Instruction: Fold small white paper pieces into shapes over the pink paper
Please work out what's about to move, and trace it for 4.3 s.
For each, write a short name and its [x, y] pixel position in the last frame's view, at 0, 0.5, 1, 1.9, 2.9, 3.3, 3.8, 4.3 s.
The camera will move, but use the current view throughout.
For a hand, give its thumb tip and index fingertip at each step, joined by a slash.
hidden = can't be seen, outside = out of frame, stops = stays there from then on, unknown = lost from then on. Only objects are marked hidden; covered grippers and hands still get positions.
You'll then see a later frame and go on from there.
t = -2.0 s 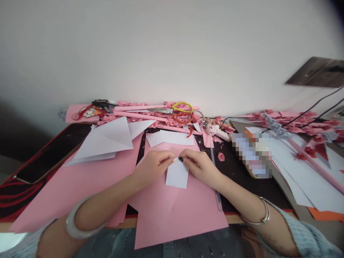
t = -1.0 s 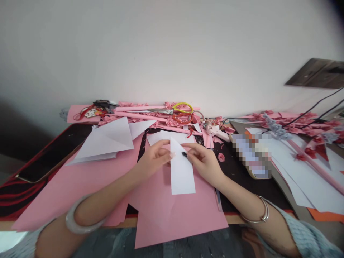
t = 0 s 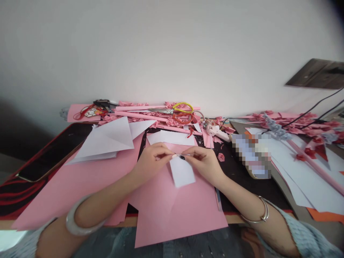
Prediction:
small white folded paper: [182, 172] [187, 176] [178, 175] [174, 173] [173, 170] [176, 168] [179, 145] [178, 144]
left hand: [176, 156]/[176, 157] [179, 164]/[183, 153] [176, 159]/[176, 166] [175, 157]/[176, 165] [170, 153]/[171, 159] [172, 150]/[173, 156] [174, 150]/[176, 143] [175, 153]/[165, 128]
right hand: [184, 156]/[182, 156] [185, 153]/[183, 155] [184, 158]/[180, 161] [183, 159]/[183, 165] [187, 156]/[185, 161] [184, 159]/[176, 149] [185, 152]/[186, 152] [189, 149]/[188, 144]

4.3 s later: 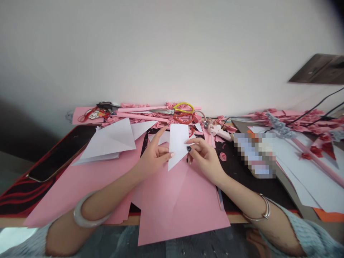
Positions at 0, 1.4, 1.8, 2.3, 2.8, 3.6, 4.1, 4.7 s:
small white folded paper: [178, 144] [180, 174] [181, 174] [185, 164] [177, 173] [176, 172] [176, 163] [176, 168]
left hand: [176, 153]/[166, 129] [176, 157]/[178, 159] [176, 157]/[176, 162] [166, 147]/[169, 150] [175, 158]/[177, 162] [174, 154]/[176, 153] [174, 154]/[168, 132] [175, 155]/[176, 151]
right hand: [190, 149]/[188, 144] [184, 159]/[181, 162] [184, 159]/[181, 162] [190, 151]/[189, 154] [186, 159]/[180, 161] [182, 161]/[178, 155] [187, 154]/[185, 142] [184, 156]/[181, 157]

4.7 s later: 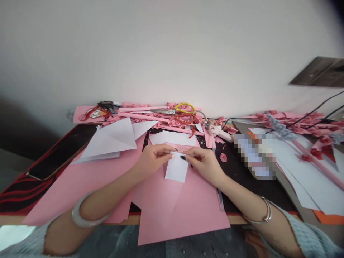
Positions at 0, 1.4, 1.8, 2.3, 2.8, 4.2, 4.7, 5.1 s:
small white folded paper: [177, 168] [178, 173] [176, 168] [178, 164] [183, 160] [181, 149] [176, 146] [181, 157]
left hand: [176, 155]/[176, 152] [174, 157]/[178, 160] [171, 154]/[174, 158] [172, 149]/[171, 156] [174, 154]/[171, 153] [169, 145]/[172, 142] [165, 141]/[162, 156] [166, 148]/[163, 148]
right hand: [185, 156]/[182, 157] [185, 158]/[182, 161] [190, 154]/[187, 158] [183, 159]/[187, 161] [189, 153]/[191, 157] [198, 146]/[192, 143] [193, 147]/[196, 156] [191, 149]/[196, 156]

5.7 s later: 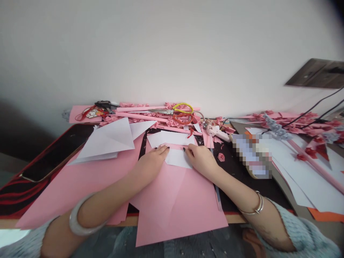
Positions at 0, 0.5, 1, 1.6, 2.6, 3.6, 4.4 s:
small white folded paper: [178, 158] [176, 158] [178, 157] [180, 155] [180, 158] [182, 150] [181, 157]
small white triangular paper scrap: hidden hidden hidden hidden [168, 152] hidden [160, 149]
left hand: [156, 158]/[169, 149] [160, 156]/[169, 149] [162, 156]/[170, 149] [165, 157]/[169, 153] [161, 158]/[169, 154] [175, 152]/[179, 144] [178, 157]/[183, 160]
right hand: [188, 149]/[189, 153] [186, 156]/[187, 159] [188, 154]/[191, 163] [189, 147]/[192, 153] [192, 157]/[194, 162] [192, 146]/[196, 159] [190, 152]/[184, 152]

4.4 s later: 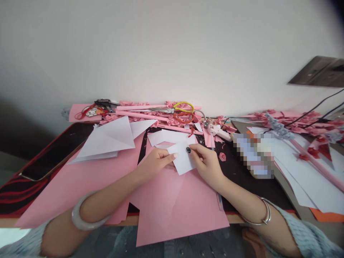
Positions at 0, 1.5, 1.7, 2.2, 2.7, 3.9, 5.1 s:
small white folded paper: [182, 157] [178, 163] [178, 164] [177, 164] [176, 165] [182, 178] [182, 179]
left hand: [180, 156]/[184, 160] [177, 157]/[183, 158] [176, 158]/[182, 158] [174, 160]/[182, 159] [175, 160]/[182, 160] [176, 174]/[187, 153] [174, 175]/[188, 154]
right hand: [191, 151]/[185, 151] [187, 164]/[173, 154] [187, 165]/[173, 155] [186, 166]/[172, 157] [185, 166]/[172, 157] [183, 158]/[188, 163] [186, 154]/[195, 166]

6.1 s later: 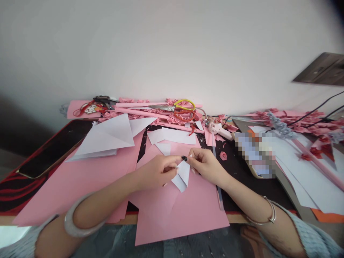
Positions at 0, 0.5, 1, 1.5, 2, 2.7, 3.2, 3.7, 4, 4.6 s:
small white folded paper: [182, 176] [181, 176] [180, 173] [181, 172] [181, 172] [179, 165] [176, 160] [178, 176] [179, 178] [178, 156]
left hand: [178, 171]/[183, 171] [183, 173]/[179, 178] [181, 168]/[172, 177] [181, 174]/[180, 176] [182, 173]/[180, 176] [178, 160]/[174, 171] [177, 155]/[172, 165] [181, 169]/[174, 180] [180, 171]/[175, 181] [177, 154]/[176, 147]
right hand: [185, 157]/[193, 165] [185, 157]/[193, 165] [182, 161]/[189, 168] [182, 161]/[188, 169] [183, 161]/[188, 169] [181, 158]/[189, 170] [181, 159]/[189, 171] [183, 157]/[188, 166] [187, 150]/[192, 168] [186, 156]/[184, 153]

